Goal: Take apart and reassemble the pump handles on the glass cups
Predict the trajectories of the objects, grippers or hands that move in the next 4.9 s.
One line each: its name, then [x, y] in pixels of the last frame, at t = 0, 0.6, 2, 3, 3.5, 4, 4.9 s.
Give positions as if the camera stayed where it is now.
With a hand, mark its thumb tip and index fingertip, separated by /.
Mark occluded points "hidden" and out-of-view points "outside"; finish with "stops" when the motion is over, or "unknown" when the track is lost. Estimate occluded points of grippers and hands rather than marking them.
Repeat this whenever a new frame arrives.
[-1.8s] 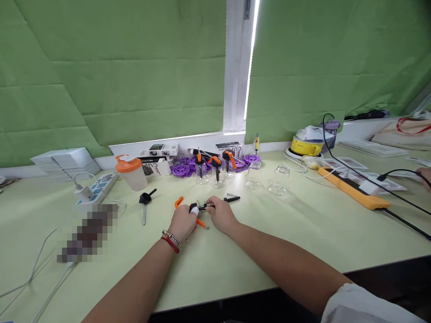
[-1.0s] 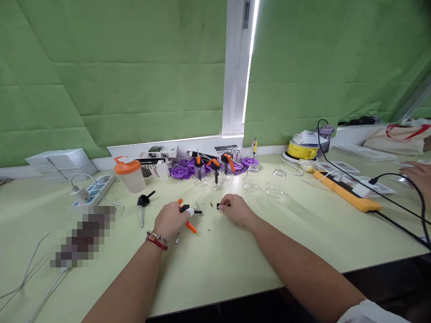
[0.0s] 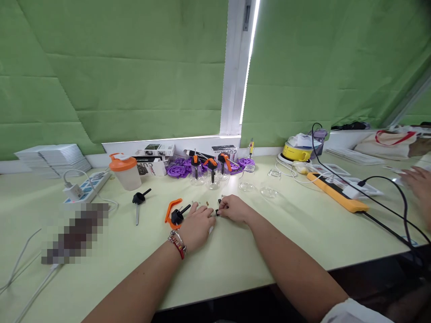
black pump cylinder: [218, 213] [224, 207] [226, 205] stops
small metal spring: [212, 215] [212, 215] [221, 188] [219, 188] [220, 188] hidden hidden
left hand: [207, 224]/[213, 229] [199, 225]/[210, 229] [204, 219]/[204, 221] [206, 217]/[204, 219] [206, 218]/[204, 219] [201, 217]/[202, 218] [179, 199]/[182, 203]
right hand: [218, 213]/[220, 213] [225, 211]/[224, 209] [223, 191]/[218, 189] [221, 193]/[217, 190] [222, 191]/[217, 187] [212, 194]/[208, 195] [203, 202]/[200, 204]

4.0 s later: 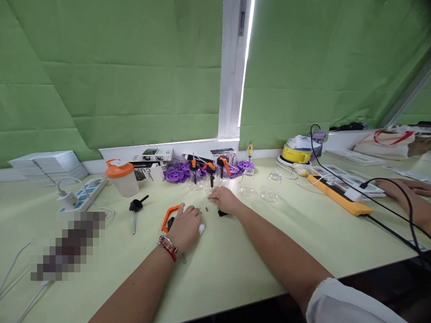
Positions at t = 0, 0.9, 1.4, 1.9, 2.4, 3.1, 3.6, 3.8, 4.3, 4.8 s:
black pump lid with metal spout: [170, 223] [170, 223] [170, 223] [177, 221] [179, 219] [187, 216] [177, 221] [177, 212] [174, 204] [203, 186]
orange pump handle: [166, 231] [166, 231] [166, 231] [186, 232] [187, 237] [179, 216] [183, 216] [160, 228] [169, 217] [176, 208]
left hand: [200, 224]/[202, 226] [177, 206]/[180, 210] [173, 206]/[173, 213] [183, 222]/[175, 225] [183, 224]/[178, 224] [182, 223]/[189, 202] [173, 223]/[183, 204] [175, 215]/[178, 199] [178, 209]/[179, 202] [169, 208]/[173, 206]
right hand: [212, 200]/[207, 201] [202, 208]/[199, 210] [201, 202]/[201, 205] [223, 203]/[221, 205] [221, 200]/[219, 201] [190, 205]/[193, 209] [188, 195]/[186, 201] [189, 200]/[187, 204] [191, 201]/[188, 211] [207, 188]/[205, 191]

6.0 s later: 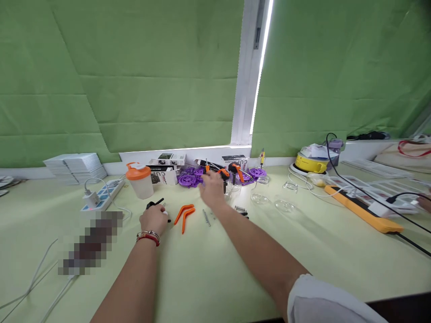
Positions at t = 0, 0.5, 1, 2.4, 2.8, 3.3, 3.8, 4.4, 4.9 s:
black pump lid with metal spout: [175, 207] [167, 212] [154, 221] stops
black pump lid with orange handle: [224, 174] [224, 168] [199, 213] [195, 214] [194, 214] [185, 211] [182, 204] [194, 216] [194, 217]
clear glass cup: [227, 190] [229, 189] [209, 249] [198, 249] [197, 248] [196, 238] [207, 223] [226, 223] [227, 231]
black pump cylinder: [225, 188] [217, 209] [204, 242] [193, 245] [192, 245] [190, 236] [201, 221] [216, 222] [217, 228]
left hand: [165, 214]/[166, 213] [171, 202]/[169, 193] [212, 225]/[207, 201] [203, 213]/[206, 210] [202, 213]/[205, 210] [187, 203]/[192, 204] [181, 197]/[188, 197] [197, 202]/[196, 215] [195, 202]/[196, 214]
right hand: [199, 184]/[201, 178] [220, 172]/[225, 167] [220, 196]/[219, 203] [223, 200]/[226, 209] [222, 205]/[224, 206] [232, 224]/[227, 228] [220, 207]/[215, 213] [223, 239]/[223, 206] [227, 225]/[219, 213]

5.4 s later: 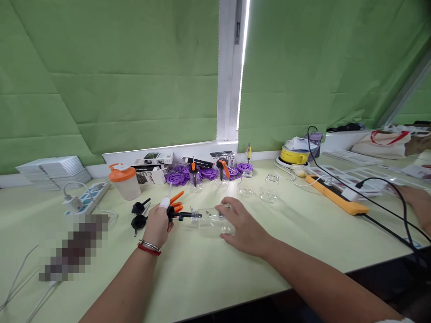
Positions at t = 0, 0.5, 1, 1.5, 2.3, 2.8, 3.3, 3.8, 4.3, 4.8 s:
black pump lid with orange handle: [170, 213] [169, 211] [178, 215] [189, 211] [190, 219] stops
clear glass cup: [215, 222] [257, 201] [260, 197] stops
black pump cylinder: [193, 215] [191, 209] [201, 214] [208, 210] [205, 216] stops
left hand: [172, 199]/[169, 209] [170, 199]/[167, 208] [180, 200]/[180, 212] [197, 218]/[192, 204] [198, 222]/[194, 218] stops
right hand: [224, 235]/[216, 209] [254, 208]/[262, 196] [237, 215]/[237, 196] [208, 210]/[205, 212] [205, 219]/[202, 212] stops

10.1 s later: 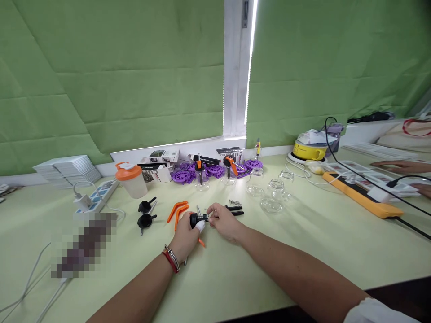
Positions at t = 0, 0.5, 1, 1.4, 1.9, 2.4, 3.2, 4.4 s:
black pump lid with orange handle: [193, 220] [193, 220] [193, 220] [193, 219] [193, 219] [192, 219] [188, 223] [182, 222]
black pump cylinder: [209, 218] [208, 218] [208, 218] [208, 217] [209, 218] [211, 216] [220, 208] [234, 219]
left hand: [204, 222]/[200, 219] [204, 221]/[199, 219] [203, 221]/[199, 220] [203, 221]/[199, 220] [203, 222]/[199, 219] [201, 223]/[195, 210] [192, 227]/[191, 213] [212, 223]/[216, 226]
right hand: [210, 220]/[207, 215] [211, 220]/[208, 215] [210, 219]/[208, 216] [210, 218]/[209, 215] [210, 218]/[209, 217] [211, 217]/[209, 217] [222, 208]/[222, 208] [234, 220]/[237, 223]

